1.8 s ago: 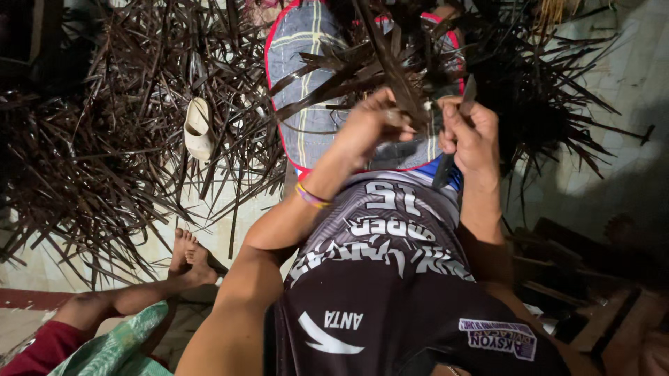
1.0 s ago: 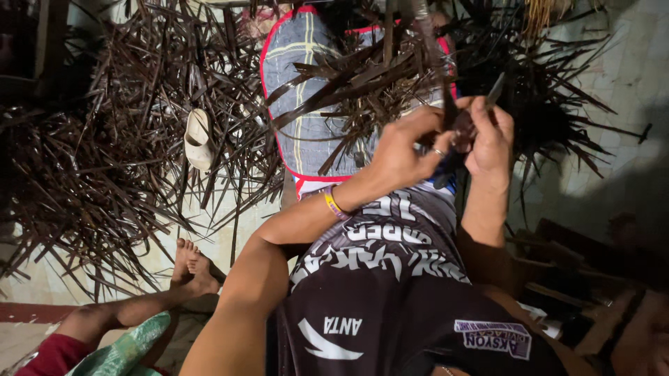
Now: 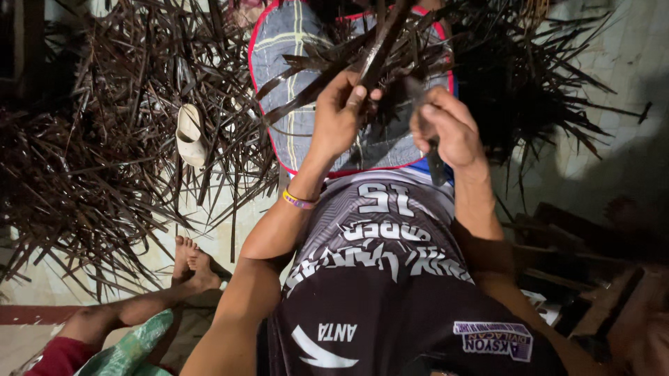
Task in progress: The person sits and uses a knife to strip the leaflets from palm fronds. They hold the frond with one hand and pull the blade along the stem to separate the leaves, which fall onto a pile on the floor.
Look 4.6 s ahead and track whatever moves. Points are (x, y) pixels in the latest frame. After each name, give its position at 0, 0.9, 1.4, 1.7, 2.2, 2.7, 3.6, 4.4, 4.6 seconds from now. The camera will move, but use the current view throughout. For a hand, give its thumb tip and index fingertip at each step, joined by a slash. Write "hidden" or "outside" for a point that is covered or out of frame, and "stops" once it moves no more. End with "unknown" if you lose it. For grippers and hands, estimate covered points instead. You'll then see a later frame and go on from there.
dark-handled knife: (426, 131) (416, 108) (399, 128) (440, 97) (432, 111) (425, 120) (422, 115) (421, 121) (423, 122)
bunch of dark brown palm leaves: (376, 61) (381, 69) (389, 74) (390, 87) (404, 88) (403, 89) (399, 91) stops
left hand: (365, 85)/(359, 94) (363, 94)/(372, 78) (368, 88)/(375, 81) (362, 110)/(356, 117) (399, 98)/(404, 96) (406, 88)/(399, 103) (408, 92)/(404, 110) (400, 98)/(392, 115) (398, 98)/(398, 111)
right hand: (422, 109)/(427, 117) (408, 86)/(402, 66) (383, 98)/(373, 71) (442, 70)/(448, 75) (432, 86)/(421, 60) (417, 100)/(410, 69) (415, 97)/(407, 73) (417, 104)/(408, 82) (420, 102)/(416, 74)

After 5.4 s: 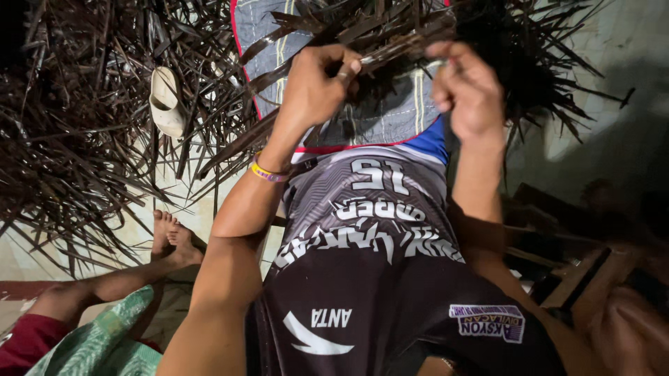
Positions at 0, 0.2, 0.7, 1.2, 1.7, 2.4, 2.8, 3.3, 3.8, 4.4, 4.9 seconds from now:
dark-handled knife: (447, 104) (411, 103) (432, 90) (415, 100) (418, 106) (420, 102) (422, 97) (442, 91) (419, 108) (405, 99) (409, 94)
bunch of dark brown palm leaves: (364, 65) (386, 58) (400, 75) (403, 70) (404, 63) (401, 61) (400, 71) (367, 73) (379, 66) (362, 49) (386, 73)
left hand: (357, 63)/(357, 79) (379, 61)/(371, 79) (394, 80)/(395, 96) (397, 74)/(395, 92) (395, 68)/(394, 81) (390, 63)/(384, 80) (386, 77)/(392, 88) (352, 75)/(357, 89) (368, 63)/(368, 77) (357, 49)/(358, 65) (379, 75)/(376, 92)
right hand: (446, 65)/(432, 54) (402, 82)/(394, 53) (429, 72)/(416, 50) (422, 73)/(408, 49) (426, 66)/(413, 75) (428, 69)/(413, 43) (410, 85)/(413, 34) (447, 59)/(451, 28) (409, 83)/(396, 65) (396, 119)/(403, 119) (408, 86)/(393, 50)

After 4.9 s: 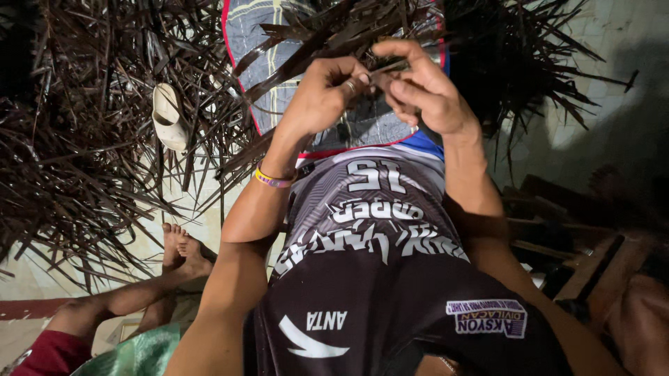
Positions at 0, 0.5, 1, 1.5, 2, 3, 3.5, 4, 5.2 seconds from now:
dark-handled knife: (395, 94) (426, 99) (467, 78) (413, 108) (446, 96) (475, 75) (424, 92) (424, 110) (399, 104)
bunch of dark brown palm leaves: (371, 75) (383, 78) (355, 76) (372, 77) (363, 78) (357, 81) (365, 69) (364, 59) (382, 83)
left hand: (365, 78)/(364, 94) (379, 81)/(377, 103) (345, 78)/(343, 95) (373, 79)/(369, 95) (361, 76)/(361, 96) (355, 82)/(356, 101) (378, 77)/(372, 63) (359, 72)/(360, 59) (376, 93)/(379, 103)
right hand: (393, 87)/(376, 52) (424, 66)/(424, 54) (486, 38)/(472, 16) (405, 77)/(394, 60) (451, 68)/(438, 24) (505, 31)/(506, 4) (421, 52)/(408, 39) (410, 76)/(400, 53) (388, 90)/(378, 71)

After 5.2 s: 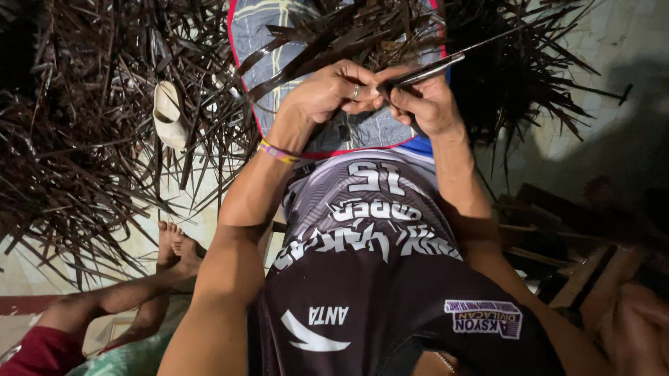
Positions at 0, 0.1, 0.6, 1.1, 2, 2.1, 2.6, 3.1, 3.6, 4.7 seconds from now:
dark-handled knife: (401, 108) (404, 111) (398, 110) (404, 115) (402, 106) (401, 105) (414, 108) (428, 42) (384, 113) (387, 104)
bunch of dark brown palm leaves: (385, 87) (385, 89) (378, 87) (377, 72) (374, 65) (373, 62) (371, 71) (333, 89) (345, 69) (360, 71)
left hand: (380, 96)/(382, 106) (376, 96)/(374, 111) (372, 96)/(374, 109) (380, 73)/(382, 65) (376, 67)/(369, 82) (379, 69)/(369, 84) (372, 81)/(361, 94) (329, 91)/(329, 103) (345, 72)/(354, 73) (352, 73)/(357, 77)
right hand: (391, 94)/(381, 75) (392, 98)/(380, 77) (385, 94)/(374, 75) (393, 68)/(384, 70) (387, 82)/(382, 59) (388, 79)/(391, 70) (405, 61)/(405, 41) (429, 28)/(427, 2) (368, 83)/(372, 82) (377, 73)/(372, 52)

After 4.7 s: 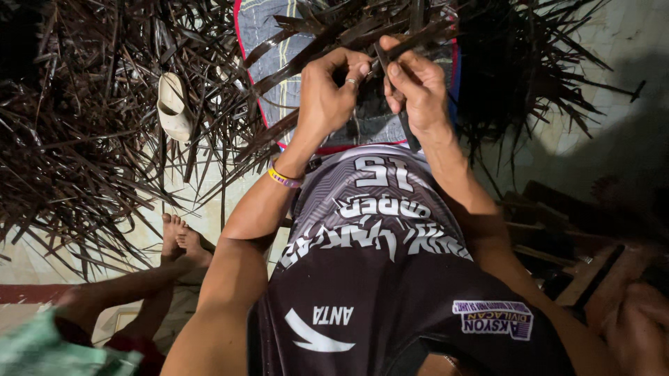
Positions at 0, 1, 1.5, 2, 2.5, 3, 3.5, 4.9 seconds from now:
dark-handled knife: (397, 98) (438, 74) (416, 97) (483, 77) (410, 92) (401, 103) stops
bunch of dark brown palm leaves: (371, 63) (349, 65) (367, 76) (336, 76) (356, 61) (358, 45) (363, 43) (369, 64)
left hand: (363, 65)/(368, 69) (338, 69)/(340, 76) (362, 76)/(352, 90) (324, 79)/(328, 82) (355, 75)/(350, 61) (353, 47)/(351, 63) (366, 50)/(355, 59) (373, 71)/(365, 72)
right hand: (389, 66)/(383, 44) (440, 38)/(446, 28) (411, 62)/(401, 59) (548, 13)/(520, 38) (391, 48)/(381, 33) (383, 63)/(382, 62) (385, 62)/(382, 61) (381, 73)/(378, 77)

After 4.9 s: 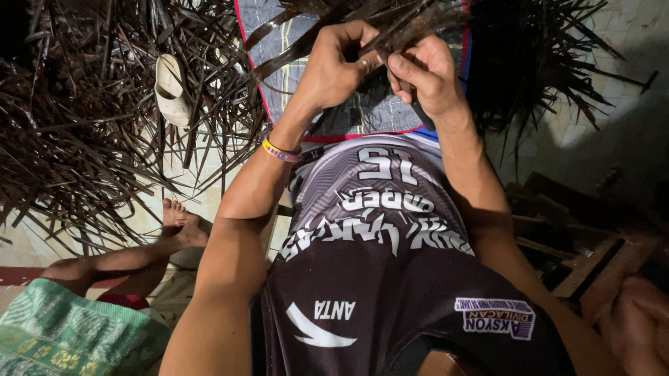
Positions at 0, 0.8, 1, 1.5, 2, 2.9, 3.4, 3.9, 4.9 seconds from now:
dark-handled knife: (410, 92) (412, 91) (415, 82) (410, 84) (414, 96) (395, 79) (404, 91) stops
bunch of dark brown palm leaves: (376, 49) (380, 47) (380, 31) (378, 36) (376, 48) (358, 38) (362, 46) (361, 52) (372, 47)
left hand: (380, 57)/(371, 58) (389, 60)/(373, 75) (380, 36)/(366, 64) (381, 40)/(357, 64) (375, 58)/(375, 73) (357, 40)/(365, 45) (370, 48)/(368, 51) (360, 71)/(363, 58) (365, 66)/(368, 48)
right hand: (389, 59)/(385, 63) (393, 59)/(379, 27) (400, 46)/(406, 57) (394, 47)/(386, 39) (394, 47)/(387, 44) (382, 55)/(387, 56) (386, 52)/(387, 58) (381, 54)/(388, 62) (383, 51)/(382, 61)

